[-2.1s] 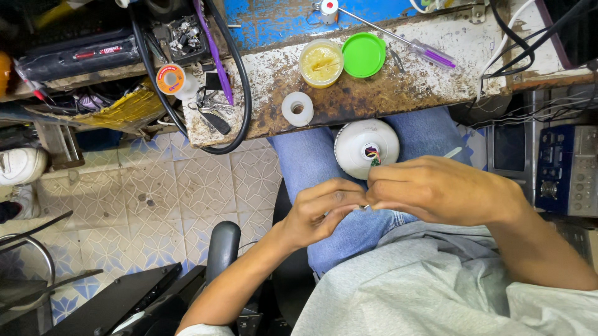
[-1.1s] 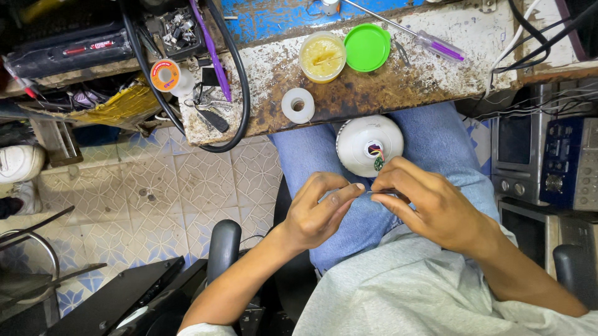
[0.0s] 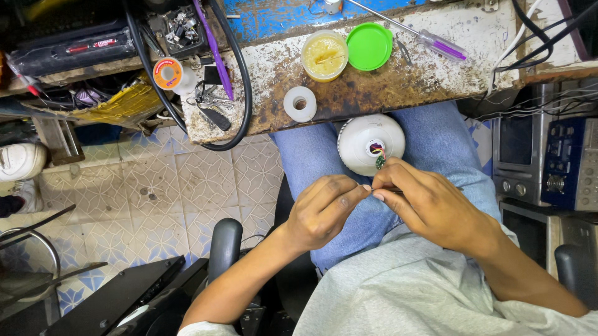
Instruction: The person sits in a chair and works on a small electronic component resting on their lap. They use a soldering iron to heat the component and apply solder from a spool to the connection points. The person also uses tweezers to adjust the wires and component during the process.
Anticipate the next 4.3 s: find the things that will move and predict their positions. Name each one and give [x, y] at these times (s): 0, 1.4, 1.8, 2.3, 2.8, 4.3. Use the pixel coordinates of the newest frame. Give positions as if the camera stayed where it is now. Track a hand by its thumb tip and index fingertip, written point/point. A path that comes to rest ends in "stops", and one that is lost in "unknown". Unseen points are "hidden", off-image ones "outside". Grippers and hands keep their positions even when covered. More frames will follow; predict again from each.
left hand: [356, 196]/[367, 189] [370, 222]/[385, 216] [366, 215]/[376, 209] [358, 216]/[373, 209] [369, 219]/[376, 212] [372, 223]/[379, 217]
right hand: [379, 196]/[380, 191] [406, 181]/[402, 177] [391, 214]/[394, 209] [388, 222]/[391, 216] [385, 223]/[386, 213] [387, 223]/[379, 216]

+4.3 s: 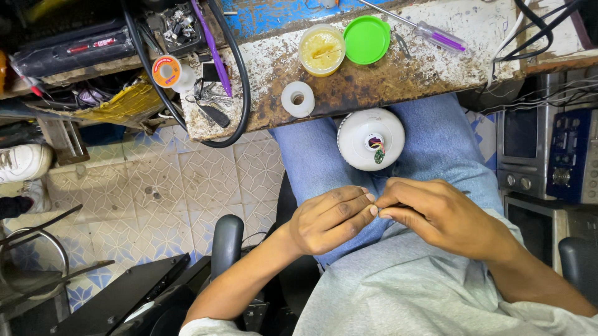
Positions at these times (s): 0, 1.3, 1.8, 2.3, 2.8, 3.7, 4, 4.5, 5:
metal tweezers: [404, 206] hidden [406, 205] [403, 196] [398, 197] [414, 101] [419, 72] [404, 67] [404, 67]
small socket with black rubber cap: hidden hidden [372, 202] [367, 196] [361, 203] [357, 175] [351, 167] [353, 167] [376, 190]
left hand: [367, 216]/[374, 210] [368, 216]/[374, 210] [360, 204]/[367, 200] [368, 199]/[370, 193] [358, 207]/[349, 231] [353, 180]/[355, 209] [350, 171]/[349, 201] [353, 174]/[365, 196] [385, 195]/[377, 204]
right hand: [383, 216]/[376, 209] [383, 215]/[377, 211] [380, 215]/[385, 208] [381, 208]/[383, 197] [374, 204]/[373, 195] [390, 101]/[385, 112] [367, 76]/[374, 82] [396, 111]/[374, 93] [384, 184]/[375, 182]

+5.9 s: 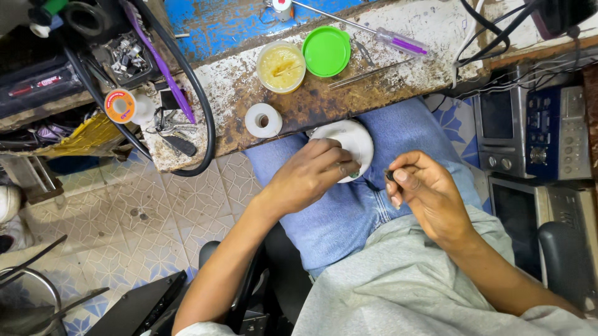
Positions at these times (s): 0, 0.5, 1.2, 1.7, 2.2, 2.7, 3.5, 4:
small socket with black rubber cap: [390, 175] [366, 174] [370, 172] [367, 173] [366, 174] [362, 178] [354, 165] [343, 152]
small round green circuit board: [355, 174] [350, 176] [348, 178] [347, 176] [347, 175] [346, 175] [340, 168] [333, 162]
left hand: [347, 171]/[357, 165] [353, 183]/[355, 166] [350, 184]/[353, 167] [350, 183]/[353, 167] [351, 181]/[353, 166] [349, 180]/[351, 166] [336, 171]/[341, 165] [328, 159]/[331, 156]
right hand: [398, 174]/[389, 165] [373, 178]/[368, 168] [377, 171]/[374, 165] [373, 174]/[373, 169] [373, 179]/[373, 173] [362, 181]/[364, 170] [347, 166]/[347, 159] [343, 160]/[344, 148]

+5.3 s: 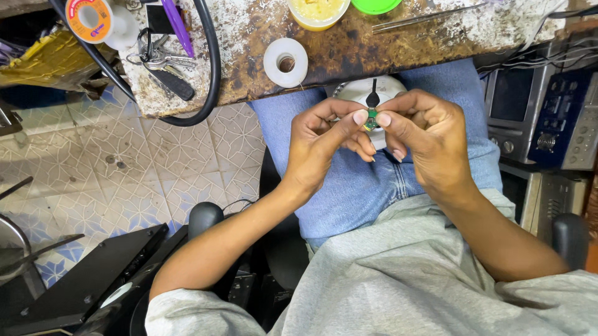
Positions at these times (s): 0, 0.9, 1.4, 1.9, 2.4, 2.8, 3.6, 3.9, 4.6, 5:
small socket with black rubber cap: [373, 99] [379, 113] [373, 107] [373, 118] [373, 121] [376, 108] [384, 108] [384, 115] [387, 120] [387, 121]
left hand: [363, 115]/[369, 110] [369, 125]/[372, 114] [362, 119]/[369, 106] [364, 123]/[371, 113] [364, 123]/[372, 115] [365, 123]/[370, 110] [375, 129]/[378, 112] [386, 136]/[380, 115] [383, 139]/[378, 125] [379, 137]/[378, 123]
right hand: [380, 117]/[381, 112] [384, 121]/[387, 119] [384, 123]/[384, 117] [380, 131]/[384, 121] [378, 132]/[382, 122] [383, 122]/[384, 116] [386, 113]/[389, 94] [391, 118]/[388, 105] [391, 115]/[402, 121] [392, 114]/[400, 118]

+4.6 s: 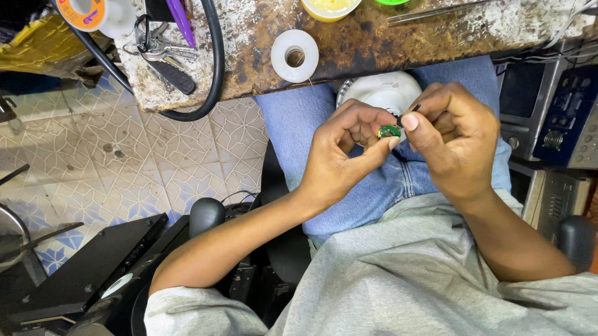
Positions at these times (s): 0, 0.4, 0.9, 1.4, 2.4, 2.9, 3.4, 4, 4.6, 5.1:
small socket with black rubber cap: [402, 119] [402, 121] [401, 120] [405, 119] [404, 124] [404, 125] [395, 121] [392, 125] stops
left hand: [397, 140]/[393, 125] [393, 138]/[393, 123] [390, 136]/[396, 115] [390, 138]/[395, 114] [391, 140]/[398, 113] [390, 140]/[399, 114] [381, 130]/[395, 114] stops
right hand: [407, 115]/[417, 121] [409, 115]/[416, 118] [403, 118]/[406, 109] [416, 113]/[407, 109] [415, 118]/[406, 116] [416, 118]/[405, 114] [403, 120]/[397, 108] [402, 120]/[396, 109] stops

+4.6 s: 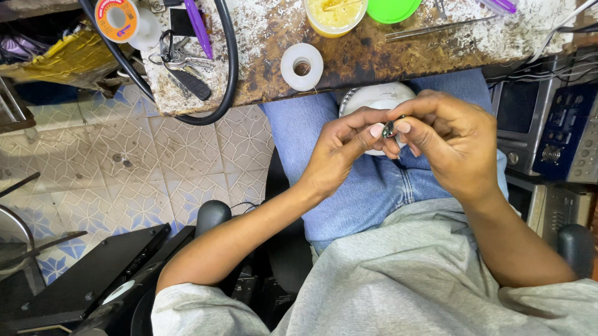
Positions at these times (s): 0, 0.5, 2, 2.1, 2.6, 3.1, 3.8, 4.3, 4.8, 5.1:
small socket with black rubber cap: [390, 126] [390, 128] [388, 116] [389, 115] [387, 116] [386, 123] [382, 108] [386, 105] [383, 108] [381, 105]
small round green circuit board: [387, 133] [388, 134] [390, 128] [391, 128] [393, 130] [392, 137] [386, 123] [388, 121] [384, 123] [383, 120]
left hand: [379, 130]/[396, 117] [383, 131]/[398, 119] [383, 134]/[382, 127] [383, 134]/[385, 125] [384, 133]/[387, 124] [384, 135]/[382, 128] [379, 124]/[383, 114] stops
right hand: [397, 120]/[393, 114] [397, 121]/[393, 116] [392, 132]/[398, 120] [394, 130]/[399, 120] [400, 126]/[400, 123] [397, 128]/[401, 126] [395, 122]/[391, 112] [398, 118]/[398, 109] [396, 119]/[395, 112] [396, 118]/[393, 109]

